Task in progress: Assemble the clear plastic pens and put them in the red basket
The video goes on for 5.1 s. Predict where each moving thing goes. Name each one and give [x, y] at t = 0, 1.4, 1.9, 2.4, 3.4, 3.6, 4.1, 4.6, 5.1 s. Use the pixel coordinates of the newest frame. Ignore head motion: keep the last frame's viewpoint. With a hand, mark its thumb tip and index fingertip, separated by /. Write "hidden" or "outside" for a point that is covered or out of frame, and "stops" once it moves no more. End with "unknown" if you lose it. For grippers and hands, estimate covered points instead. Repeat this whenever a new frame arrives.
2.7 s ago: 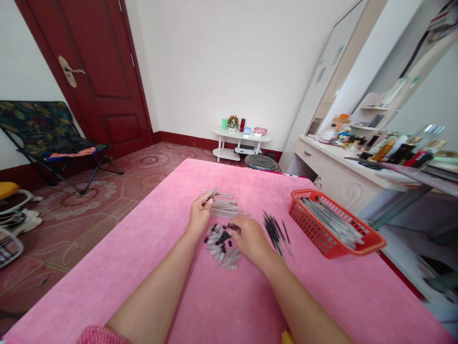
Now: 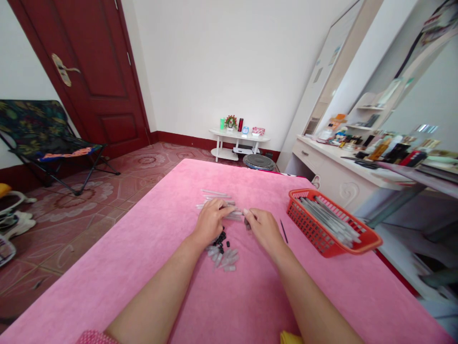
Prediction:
clear plastic pen barrel: [230, 212] [225, 205] [205, 195] [203, 199] [217, 203] [218, 205] [224, 207] [228, 209] [295, 187]
small black pen end plug: hidden [238, 205] [193, 189] [192, 194] [199, 194] [201, 194] [205, 198] [209, 199] hidden
translucent pen cap: hidden hidden hidden [240, 240] [240, 216] [240, 216] [243, 217] [243, 221] hidden
left hand: [221, 218]/[237, 210] [219, 210]/[231, 203] [213, 196]/[210, 195] [211, 196]/[208, 197] [220, 199]/[217, 199] [223, 200]/[219, 200] [228, 203]/[223, 204] [234, 211]/[226, 207] [219, 198]/[219, 198]
right hand: [244, 212]/[245, 223] [241, 225]/[240, 230] [242, 251]/[228, 250] [247, 245]/[235, 241] [242, 218]/[239, 213] [242, 218]/[238, 214] [244, 218]/[239, 215] [245, 223]/[241, 223] [300, 198]/[299, 197]

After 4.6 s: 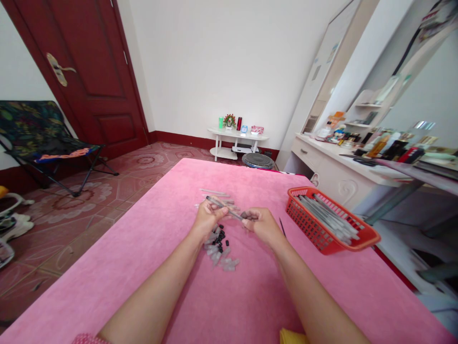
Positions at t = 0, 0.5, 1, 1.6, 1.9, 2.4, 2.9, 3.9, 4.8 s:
clear plastic pen barrel: [226, 208] [293, 185] hidden hidden hidden hidden hidden hidden hidden
clear plastic pen barrel: hidden hidden hidden hidden [215, 205] [223, 204] [228, 207] [208, 192] [225, 206]
black ink refill: hidden hidden hidden hidden hidden [266, 218] [254, 214] hidden hidden
left hand: [232, 209]/[224, 206] [217, 197]/[217, 197] [219, 214]/[225, 212] [218, 216]/[224, 214] [215, 209]/[219, 204] [217, 209]/[224, 204] [218, 211]/[228, 207] [209, 200]/[211, 194] [217, 210]/[228, 205]
right hand: [243, 221]/[239, 222] [298, 196]/[297, 194] [275, 207]/[270, 205] [269, 236]/[269, 229] [268, 234]/[270, 227] [273, 228]/[270, 228] [262, 217]/[258, 217] [227, 238]/[230, 238] [249, 211]/[245, 208]

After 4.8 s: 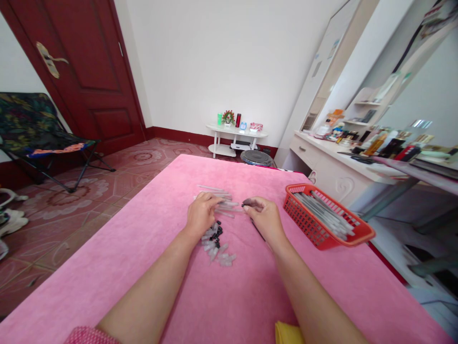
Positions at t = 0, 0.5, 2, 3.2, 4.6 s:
clear plastic pen barrel: [223, 202] [228, 204] [229, 207] [231, 208] [216, 193]
small black pen end plug: [243, 205] [242, 206] [243, 207] hidden [228, 186]
left hand: [215, 206]/[226, 201] [215, 207]/[227, 202] [217, 210]/[229, 206] [218, 209]/[229, 206] [213, 199]/[217, 194]
right hand: [247, 207]/[243, 204] [246, 208]/[241, 205] [246, 208]/[242, 206] [244, 207]/[245, 212] [240, 225]/[237, 223]

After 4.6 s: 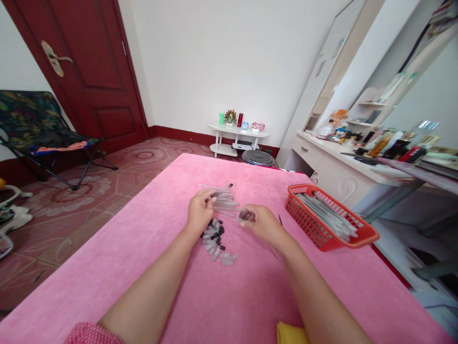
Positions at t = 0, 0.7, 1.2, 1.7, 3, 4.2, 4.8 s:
clear plastic pen barrel: [218, 192] [218, 197] [218, 197] [223, 201] [289, 184] hidden hidden
small black pen end plug: [230, 185] [200, 188] [198, 188] [202, 190] hidden hidden hidden
translucent pen cap: [243, 221] [240, 211] [240, 211] [241, 212] hidden hidden hidden
left hand: [215, 199]/[219, 194] [224, 197]/[220, 197] [222, 196]/[218, 196] [228, 199]/[223, 199] [219, 197]/[221, 194] [216, 210]/[220, 209] [217, 208]/[222, 207]
right hand: [242, 225]/[239, 223] [242, 214]/[240, 210] [243, 214]/[241, 211] [241, 214]/[240, 212] [295, 194]/[295, 191] [266, 228]/[262, 228] [262, 223]/[255, 222]

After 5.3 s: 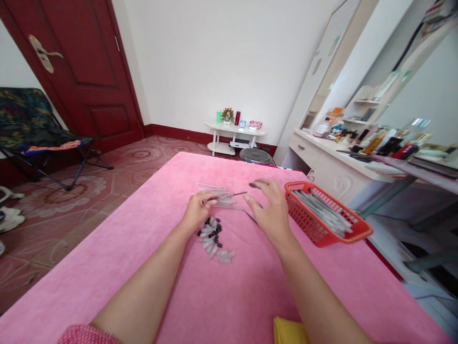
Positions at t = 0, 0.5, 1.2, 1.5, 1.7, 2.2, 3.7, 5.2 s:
clear plastic pen barrel: [220, 198] [204, 182] [221, 201] [229, 203] [228, 204] [229, 206] [230, 206] [219, 198]
small black pen end plug: hidden hidden [247, 198] [245, 201] [244, 202] [244, 205] hidden [203, 182]
left hand: [216, 201]/[221, 198] [204, 190]/[205, 186] [219, 203]/[224, 200] [222, 205]/[228, 202] [222, 205]/[228, 203] [222, 208]/[229, 205] [223, 208]/[229, 206] [225, 198]/[223, 194]
right hand: [251, 198]/[249, 190] [220, 244]/[218, 242] [249, 202]/[245, 199] [248, 204]/[244, 201] [247, 205]/[243, 202] [246, 206]/[243, 203] [243, 204]/[245, 214] [240, 220]/[239, 218]

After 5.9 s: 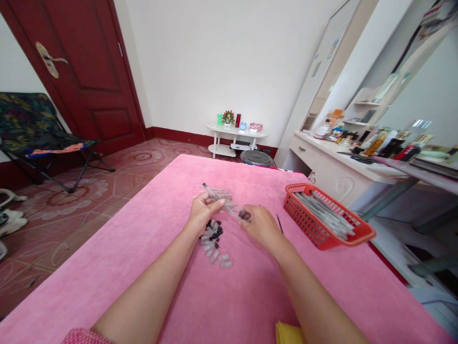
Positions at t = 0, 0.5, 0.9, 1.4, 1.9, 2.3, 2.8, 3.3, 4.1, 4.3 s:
clear plastic pen barrel: [220, 200] [220, 201] [221, 202] [225, 207] [311, 185] hidden hidden hidden hidden hidden
clear plastic pen barrel: hidden hidden hidden hidden hidden hidden [220, 210] [224, 207] [228, 209] [209, 188]
black ink refill: hidden hidden hidden hidden hidden hidden [255, 228] [252, 215] [238, 209] hidden
small black pen end plug: [204, 184] [201, 190] [199, 194] [208, 193] hidden hidden hidden hidden hidden hidden
left hand: [225, 201]/[224, 196] [225, 200]/[223, 197] [227, 203]/[222, 200] [234, 209]/[227, 204] [213, 200]/[217, 197] [220, 212]/[228, 208] [218, 216]/[225, 216] [214, 212]/[220, 210] [228, 215]/[236, 210] [213, 196]/[215, 191]
right hand: [243, 222]/[240, 220] [240, 215]/[237, 212] [241, 214]/[237, 212] [240, 216]/[240, 222] [315, 193]/[316, 193] [279, 203]/[275, 201] [262, 232]/[261, 231] [262, 220]/[257, 220] [250, 202]/[250, 195] [244, 207]/[240, 206]

